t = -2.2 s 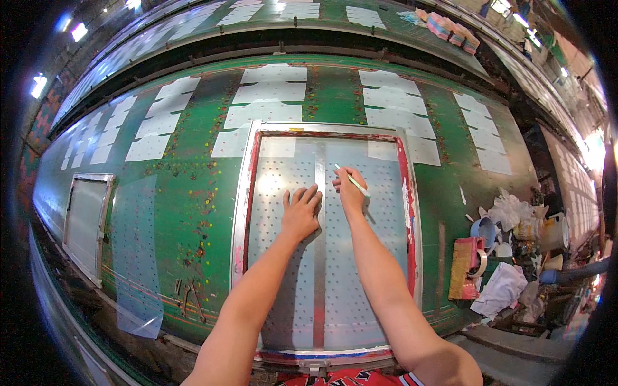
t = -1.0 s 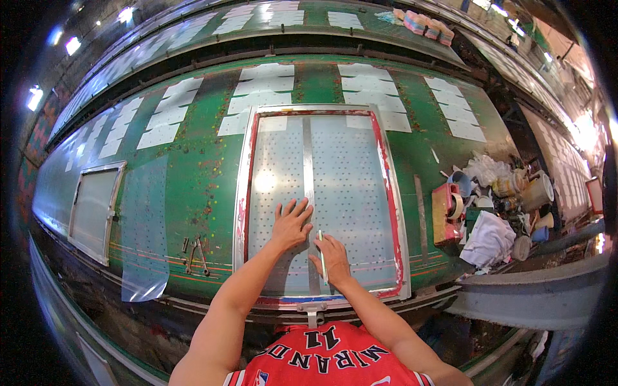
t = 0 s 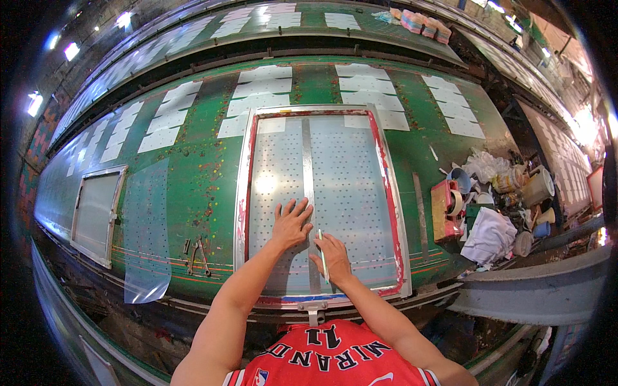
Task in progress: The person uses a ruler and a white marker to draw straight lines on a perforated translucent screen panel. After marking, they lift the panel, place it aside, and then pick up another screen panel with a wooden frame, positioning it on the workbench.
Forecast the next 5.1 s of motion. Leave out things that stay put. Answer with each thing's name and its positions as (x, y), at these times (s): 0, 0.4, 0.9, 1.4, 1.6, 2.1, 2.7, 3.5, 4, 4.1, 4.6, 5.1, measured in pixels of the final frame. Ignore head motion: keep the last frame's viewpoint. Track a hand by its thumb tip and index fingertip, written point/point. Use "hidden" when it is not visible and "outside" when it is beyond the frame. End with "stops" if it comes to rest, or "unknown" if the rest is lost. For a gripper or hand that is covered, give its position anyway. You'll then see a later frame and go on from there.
white marker pen: (323, 256) (326, 255) (350, 266) (345, 274) (340, 276) stops
left hand: (311, 226)/(310, 208) (311, 235)/(311, 215) (313, 268)/(312, 240) stops
right hand: (313, 257)/(317, 240) (317, 253)/(319, 238) (338, 257)/(339, 250) (331, 266)/(334, 263) (327, 269)/(331, 267) stops

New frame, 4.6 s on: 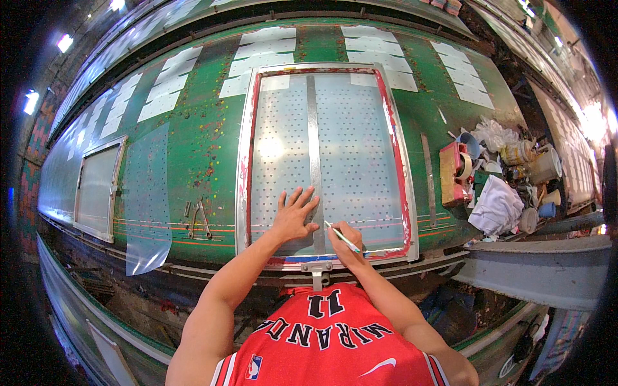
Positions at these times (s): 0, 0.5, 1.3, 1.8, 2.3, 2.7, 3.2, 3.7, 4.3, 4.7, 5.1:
white marker pen: (343, 237) (342, 239) (337, 241) (343, 239) (338, 241) (332, 245) stops

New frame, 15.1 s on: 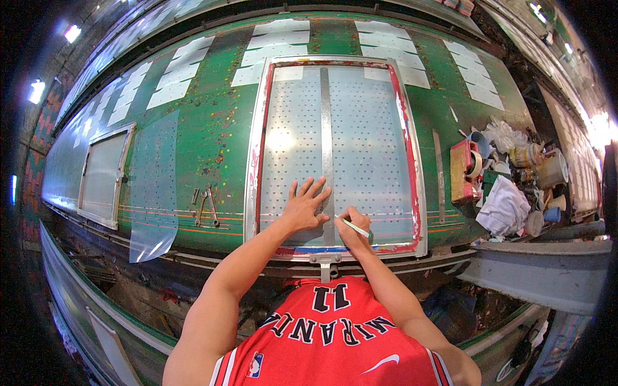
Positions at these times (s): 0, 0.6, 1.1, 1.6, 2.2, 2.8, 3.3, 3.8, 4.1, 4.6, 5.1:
white marker pen: (353, 227) (369, 222) (372, 221) (372, 222) (371, 220) (377, 219) (375, 219) (385, 228) (430, 224) (431, 217) (432, 211)
long steel ruler: (327, 149) (327, 150) (313, 151) (312, 151) (286, 129) (225, 163) stops
left hand: (327, 220)/(328, 190) (327, 216)/(326, 189) (311, 209)/(304, 188) (305, 207)/(296, 207) (276, 195)/(274, 192) (227, 215)/(225, 213) (214, 215)/(207, 208) (268, 209)/(270, 199) (321, 240)/(325, 235) (330, 245)/(327, 241) (331, 249)/(329, 245)
right hand: (337, 219)/(342, 218) (352, 210)/(353, 212) (355, 211)/(357, 213) (354, 212)/(356, 213) (355, 211)/(356, 213) (359, 211)/(360, 212) (358, 210)/(360, 211) (378, 202)/(381, 200) (428, 208)/(433, 200) (434, 212)/(442, 207) (433, 209)/(442, 206)

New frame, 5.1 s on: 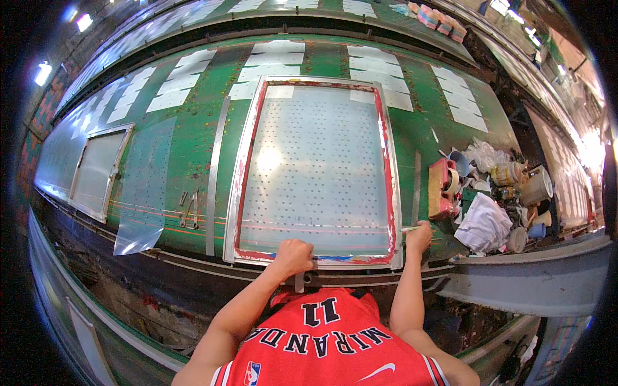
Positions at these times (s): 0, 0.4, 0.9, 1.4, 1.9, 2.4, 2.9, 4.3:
white marker pen: (410, 229) (415, 222) (388, 224) (363, 236) (391, 221) (390, 223) (353, 245) (357, 242)
short steel ruler: (417, 189) (417, 187) (332, 192) (307, 230) (314, 231) stops
left hand: (308, 259)/(306, 255) (306, 257)/(305, 254) (275, 222)/(275, 216) (247, 209)/(234, 192) (246, 199)/(233, 184) (244, 202)/(234, 186) (293, 239)/(299, 227) (295, 243)/(307, 227)
right hand: (411, 227)/(421, 223) (415, 221)/(421, 218) (383, 213)/(381, 205) (358, 235)/(355, 226) (390, 215)/(395, 206) (392, 217)/(396, 208) (346, 241)/(344, 232) (350, 235)/(348, 228)

